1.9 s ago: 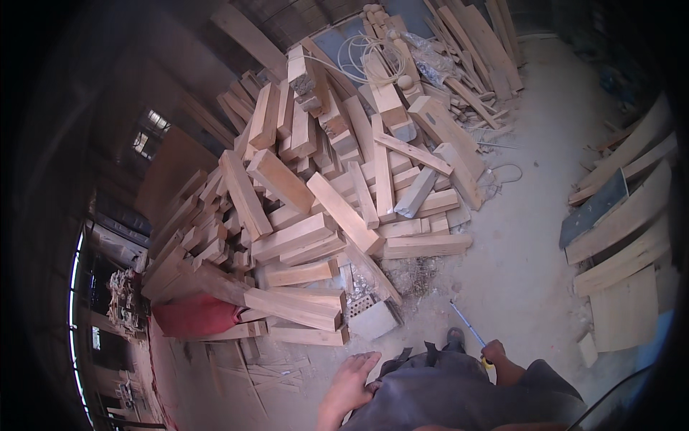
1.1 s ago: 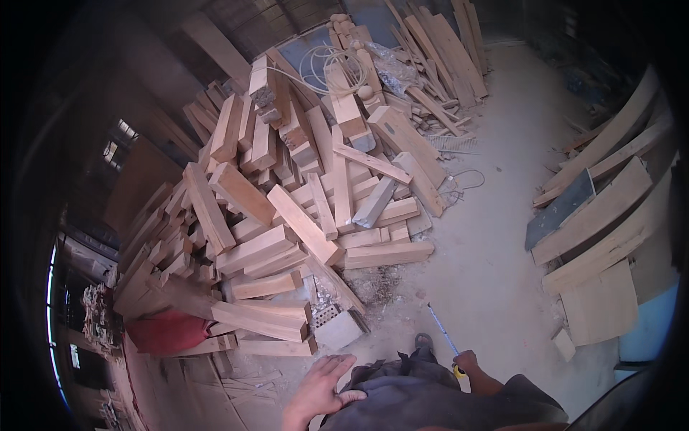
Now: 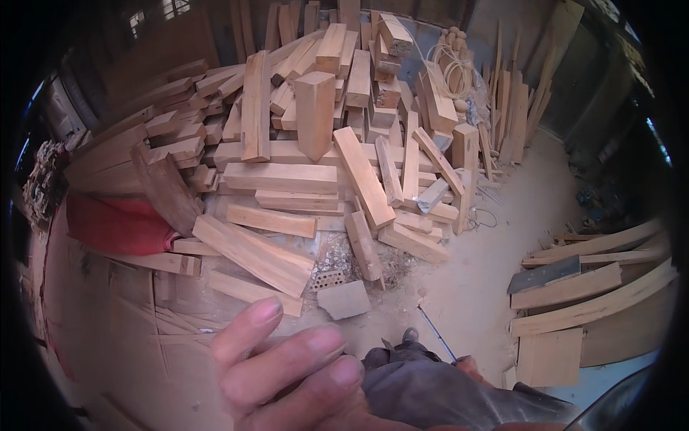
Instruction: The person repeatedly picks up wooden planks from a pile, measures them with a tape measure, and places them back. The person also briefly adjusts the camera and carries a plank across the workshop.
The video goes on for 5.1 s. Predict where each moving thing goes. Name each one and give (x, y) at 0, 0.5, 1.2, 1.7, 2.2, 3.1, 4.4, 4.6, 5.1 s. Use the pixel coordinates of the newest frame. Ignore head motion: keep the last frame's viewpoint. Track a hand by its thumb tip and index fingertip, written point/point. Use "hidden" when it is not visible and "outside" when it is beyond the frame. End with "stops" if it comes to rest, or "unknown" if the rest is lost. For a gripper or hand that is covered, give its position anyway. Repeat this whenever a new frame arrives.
yellow tape measure: (459, 365) (456, 373) (453, 382) (503, 368) (508, 287) (524, 213) (522, 220) (522, 222) (526, 218)
left hand: outside/(335, 412) (382, 424)/(370, 399) (507, 410)/(505, 401) (597, 323)/(600, 312) (515, 264)/(507, 263) (496, 190)/(499, 193) (492, 221)/(480, 226) stops
right hand: (453, 364)/(456, 366) (455, 370)/(456, 370) (451, 383)/(450, 381) (501, 356)/(499, 360) (507, 274)/(502, 278) (519, 207)/(517, 213) stops

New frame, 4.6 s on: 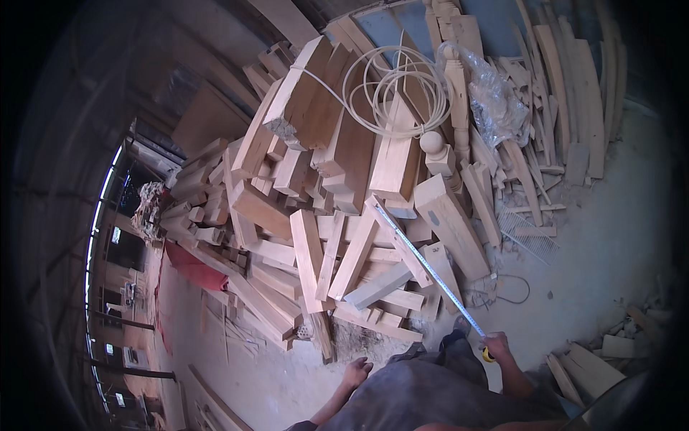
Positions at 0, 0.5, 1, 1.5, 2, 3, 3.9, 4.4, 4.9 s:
yellow tape measure: (487, 352) (488, 354) (488, 347) (487, 339) (478, 355) (464, 379) (478, 379) (474, 376) (468, 363)
left hand: (370, 365)/(365, 359) (370, 366)/(364, 361) (373, 369)/(368, 365) (386, 378)/(383, 376) (378, 383)/(376, 381) (366, 388)/(365, 385) (374, 390)/(373, 387) (381, 391)/(380, 389) (379, 396)/(379, 394)
right hand: (484, 339)/(483, 342) (483, 341)/(482, 344) (480, 335)/(480, 339) (481, 335)/(485, 342) (476, 351)/(477, 357) (463, 376)/(462, 379) (474, 376)/(473, 379) (473, 370)/(471, 372) (469, 364)/(467, 370)

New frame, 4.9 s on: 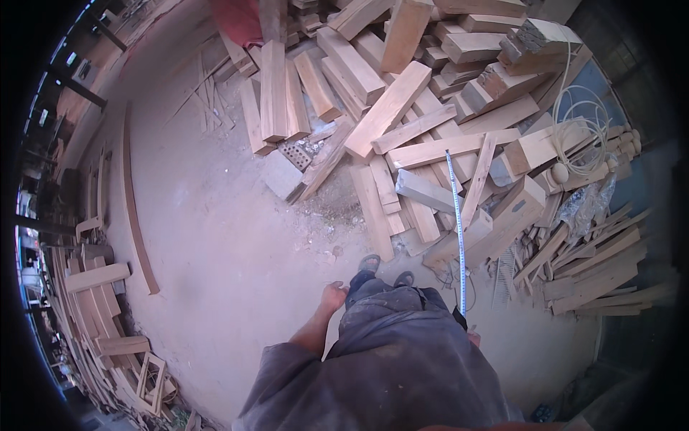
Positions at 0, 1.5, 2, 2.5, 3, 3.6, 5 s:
yellow tape measure: (465, 329) (324, 257) (250, 171) (205, 153) (156, 105) (168, 78) hidden
left hand: (347, 289)/(341, 285) (162, 264)/(170, 258) (119, 166)/(129, 160) (137, 121)/(142, 123) (159, 97)/(165, 100) (171, 64)/(177, 65) (167, 44)/(171, 47)
right hand: (464, 329)/(460, 334) (322, 241)/(321, 246) (251, 155)/(251, 160) (210, 139)/(206, 143) (157, 97)/(156, 99) (164, 73)/(165, 77) (173, 42)/(178, 36)

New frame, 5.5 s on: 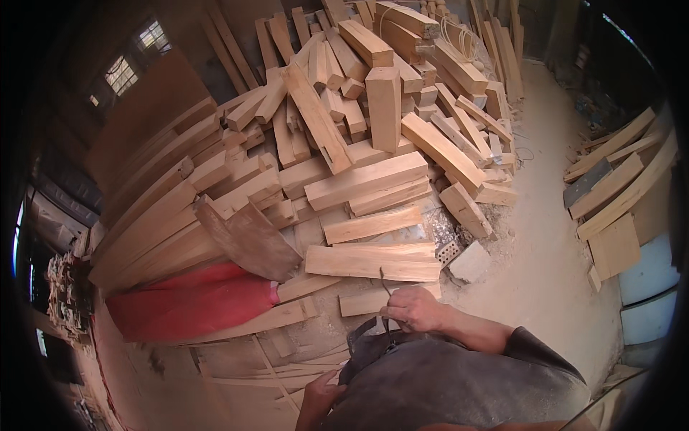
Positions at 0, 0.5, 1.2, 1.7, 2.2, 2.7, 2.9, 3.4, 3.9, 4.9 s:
yellow tape measure: hidden hidden hidden hidden hidden hidden (476, 358) (465, 369) (455, 370) (460, 355)
left hand: (343, 393)/(331, 371) (371, 364)/(358, 350) (414, 336)/(422, 333) (411, 338)/(415, 324) (420, 359)/(431, 354) (425, 346)/(442, 341) (430, 349)/(450, 342) (431, 348)/(444, 322) (428, 363)/(447, 328) (439, 348)/(456, 339)
right hand: (396, 321)/(388, 314) (465, 286)/(462, 285) (415, 288)/(409, 283) (471, 302)/(467, 303) (465, 345)/(461, 344) (451, 354)/(442, 352) (460, 355)/(451, 354) (450, 363)/(443, 361) (436, 358)/(435, 361) (442, 354)/(435, 348)

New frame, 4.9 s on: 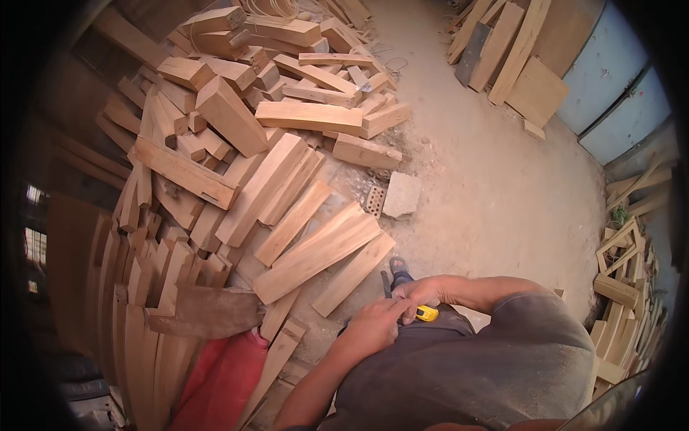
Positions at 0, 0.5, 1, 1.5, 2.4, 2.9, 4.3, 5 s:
yellow tape measure: (425, 312) (447, 249) (455, 197) (326, 202) (274, 223) (251, 198) (260, 170) (262, 159)
thick rectangular wooden block: (231, 116) (231, 116) (231, 116) (231, 116) (231, 116) (228, 112) (274, 105) (275, 100)
left hand: (393, 326)/(405, 307) (414, 276)/(407, 245) (292, 251)/(279, 248) (328, 200)/(340, 207) (279, 217)/(273, 214) (254, 197)/(250, 193) (262, 167)/(256, 169) (265, 151)/(261, 159)
right hand: (406, 322)/(396, 320) (434, 235)/(427, 237) (446, 184)/(441, 184) (331, 216)/(327, 194) (315, 158)/(315, 141) (210, 96)/(213, 84) (289, 64)/(296, 67) (301, 95)/(301, 84)

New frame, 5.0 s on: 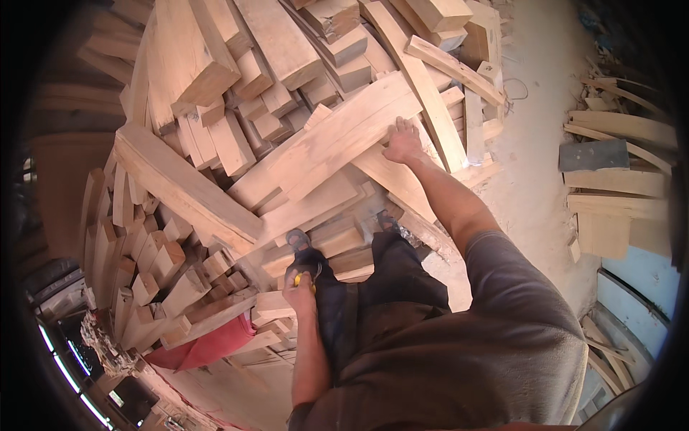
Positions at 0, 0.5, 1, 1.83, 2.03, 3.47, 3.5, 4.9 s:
yellow tape measure: (299, 280) (280, 276) (240, 231) (256, 187) (286, 185) (384, 234) (383, 236) (303, 241)
thick rectangular wooden block: (344, 135) (341, 137) (343, 139) (356, 145) stops
left hand: (305, 272)/(298, 268) (266, 255)/(270, 253) (227, 219)/(230, 221) (250, 174)/(250, 170) (279, 181)/(280, 174) (295, 171)/(286, 156) (293, 169)/(282, 155) (243, 165)/(241, 161)
right hand: (388, 151)/(396, 124) (342, 225)/(337, 206) (301, 178)/(283, 157) (280, 182)/(278, 168) (283, 178)/(282, 171) (380, 237)/(377, 239) (379, 235)/(376, 239) (306, 231)/(300, 234)

